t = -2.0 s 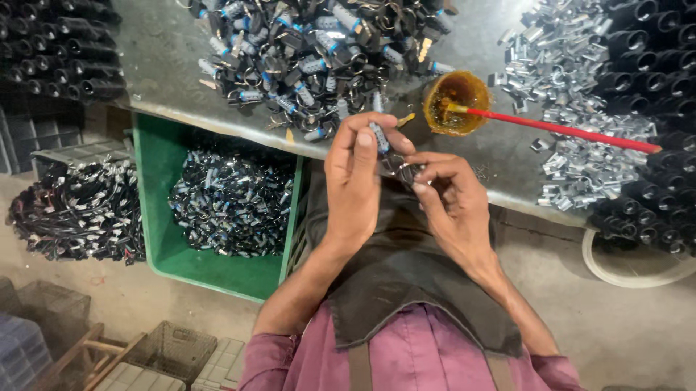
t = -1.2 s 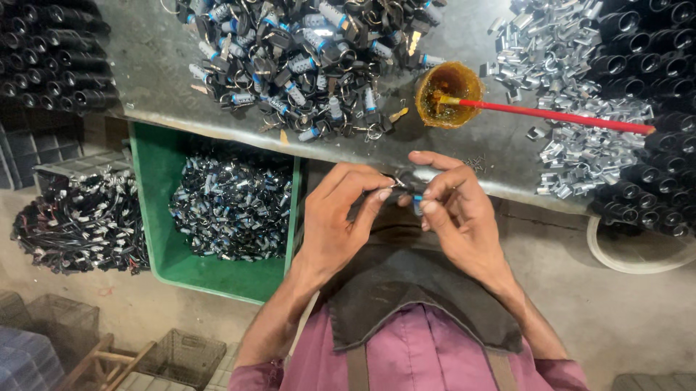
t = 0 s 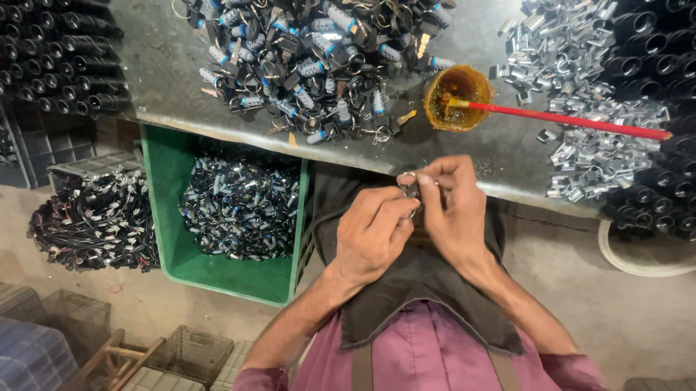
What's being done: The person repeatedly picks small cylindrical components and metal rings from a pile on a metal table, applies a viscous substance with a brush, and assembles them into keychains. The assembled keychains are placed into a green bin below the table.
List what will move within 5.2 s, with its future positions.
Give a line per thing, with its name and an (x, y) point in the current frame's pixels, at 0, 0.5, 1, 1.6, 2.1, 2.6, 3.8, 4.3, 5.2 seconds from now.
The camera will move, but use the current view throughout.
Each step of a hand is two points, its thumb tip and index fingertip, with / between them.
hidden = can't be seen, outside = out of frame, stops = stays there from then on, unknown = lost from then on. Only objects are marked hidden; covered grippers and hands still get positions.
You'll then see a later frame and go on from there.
red-handled brush: (557, 118) (557, 118) (557, 118) (557, 118) (572, 126) (551, 139) (567, 100) stops
grey-blue lock cylinder with keys: (413, 193) (432, 201) (404, 191) (417, 202) (418, 130) (385, 161) hidden hidden hidden
grey-blue lock cylinder with keys: (377, 101) (377, 101) (377, 101) (377, 101) (377, 101) (377, 101) (431, 175) (429, 188) (430, 190)
left hand: (405, 211)/(409, 199) (407, 209)/(429, 189) (391, 196)/(407, 180) (405, 198)/(427, 193) (402, 138)/(414, 133) (370, 167)/(392, 154) (415, 181)/(430, 163) (417, 192)/(432, 181) (420, 191)/(436, 182)
right hand: (424, 179)/(431, 172) (441, 180)/(440, 175) (424, 208)/(434, 203) (426, 212)/(446, 189) (552, 125)/(556, 115) (514, 155)/(512, 145) (449, 197)/(461, 191) (440, 198)/(450, 191) (442, 201)/(455, 194)

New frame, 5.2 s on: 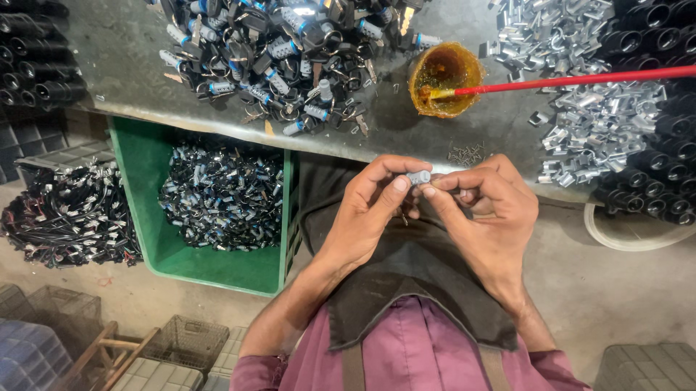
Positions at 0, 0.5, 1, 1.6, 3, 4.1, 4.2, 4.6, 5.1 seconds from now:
red-handled brush: (562, 81) (562, 81) (572, 122) (554, 100) (554, 100) (570, 125) (548, 112) (563, 63) (563, 63)
grey-blue lock cylinder with keys: (418, 179) (417, 194) (403, 111) hidden hidden hidden hidden hidden hidden
grey-blue lock cylinder with keys: (316, 111) (316, 111) (316, 111) (316, 111) (411, 170) (409, 124) (379, 148) hidden hidden
grey-blue lock cylinder with keys: hidden hidden hidden hidden (336, 140) (336, 140) (336, 140) (336, 140) (287, 143)
left hand: (406, 180)/(423, 170) (396, 194)/(414, 183) (385, 123)/(402, 114) (265, 206)/(263, 198) (404, 179)/(418, 162) (384, 135)/(410, 123) (353, 154)/(387, 133) (267, 178)/(253, 173) (302, 145)/(300, 140)
right hand: (430, 190)/(444, 183) (463, 167)/(503, 124) (576, 109)/(576, 100) (403, 171)/(400, 137) (420, 180)/(432, 176) (557, 116)/(557, 108) (526, 125)/(527, 113) (457, 174)/(461, 151) (431, 178)/(432, 158)

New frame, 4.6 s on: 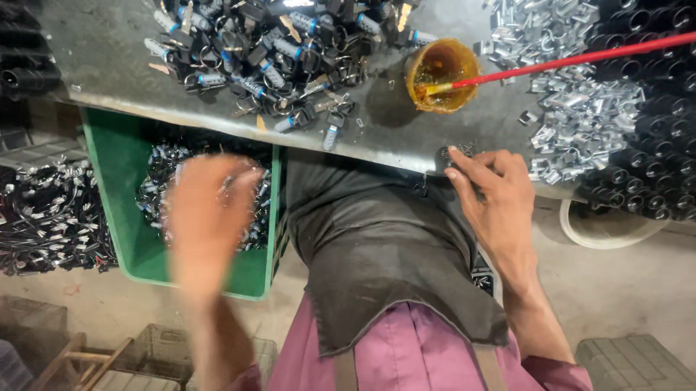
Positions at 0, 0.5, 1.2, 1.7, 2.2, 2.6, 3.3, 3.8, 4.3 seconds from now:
red-handled brush: (560, 63) (560, 63) (560, 63) (560, 63) (560, 63) (560, 63) (570, 96) (558, 21) (558, 21)
grey-blue lock cylinder with keys: (331, 137) (282, 137) (409, 172) (384, 146) (435, 172) (450, 187) (396, 111) (381, 134) hidden
left hand: (257, 175)/(243, 170) (298, 140)/(295, 135) (419, 177)/(416, 176) (387, 149)/(396, 143) (434, 186)/(425, 170) (447, 195)/(442, 183) (396, 126)/(385, 114) (374, 156)/(361, 146) (296, 147)/(280, 130)
right hand: (449, 173)/(452, 150) (422, 177)/(423, 156) (426, 190)/(433, 182) (452, 180)/(458, 178) (450, 184)/(464, 180) (459, 192)/(475, 182) (548, 94)/(549, 82) (483, 148)/(486, 127) (396, 150)/(400, 117)

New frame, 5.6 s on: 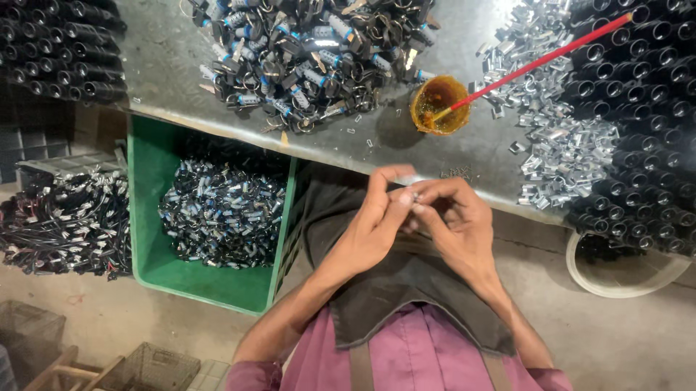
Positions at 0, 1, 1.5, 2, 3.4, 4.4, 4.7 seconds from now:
red-handled brush: (533, 66) (533, 66) (533, 66) (564, 123) (514, 47) stops
grey-blue lock cylinder with keys: (411, 197) (409, 196) (390, 181) (409, 147) hidden hidden hidden
grey-blue lock cylinder with keys: (250, 97) (250, 97) (250, 97) (250, 97) hidden (279, 108) (278, 113)
left hand: (405, 198)/(409, 186) (398, 204)/(410, 197) (385, 194)/(392, 179) (401, 153)/(412, 150) (303, 107)/(283, 95) (291, 107)/(266, 95) (283, 110)/(268, 108)
right hand: (420, 208)/(426, 199) (421, 209)/(428, 203) (491, 138)/(519, 103) (540, 116)/(540, 111) (443, 182)/(444, 168) (464, 194)/(472, 197) (483, 196)/(486, 200)

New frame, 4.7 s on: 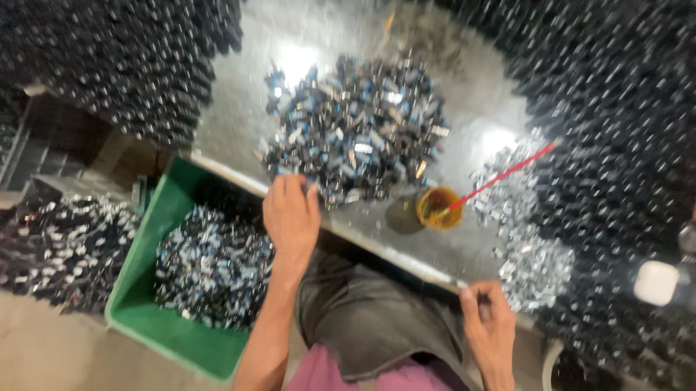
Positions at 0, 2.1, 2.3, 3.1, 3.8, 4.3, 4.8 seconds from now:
red-handled brush: (498, 178) (498, 178) (498, 178) (498, 178) (498, 178) (498, 178) (528, 234)
grey-blue lock cylinder with keys: (308, 186) hidden hidden (404, 226) (406, 264) (393, 265) (413, 233)

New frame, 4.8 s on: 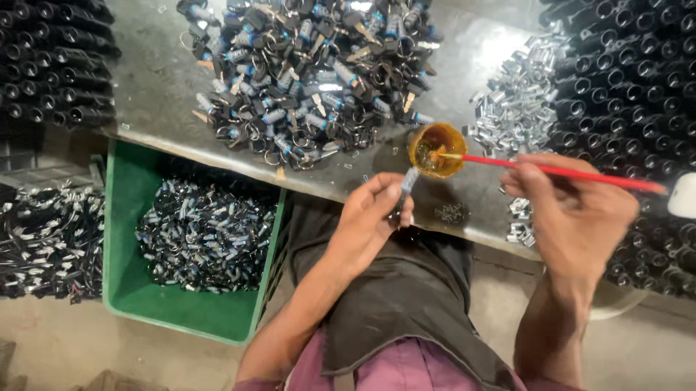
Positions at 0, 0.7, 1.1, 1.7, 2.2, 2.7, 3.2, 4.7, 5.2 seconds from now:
red-handled brush: (552, 171) (548, 211) (482, 122) stops
grey-blue lock cylinder with keys: (408, 182) (393, 195) hidden hidden hidden hidden hidden hidden hidden
grey-blue lock cylinder with keys: hidden hidden hidden (262, 128) (413, 238) (410, 239) (412, 245) hidden hidden
left hand: (393, 190)/(402, 185) (372, 194)/(390, 183) (290, 137)/(293, 117) (266, 122)/(271, 124) (410, 247)/(419, 232) (404, 246)/(414, 236) (403, 248)/(418, 242) (228, 211)/(222, 200) (374, 106)/(381, 97)
right hand: (526, 162)/(525, 154) (545, 199)/(537, 200) (488, 193)/(485, 178) (470, 235)/(465, 207) (441, 253)/(448, 246) (422, 251)/(428, 244) (424, 257)/(445, 233) (448, 232)/(449, 213) (410, 233)/(419, 203)

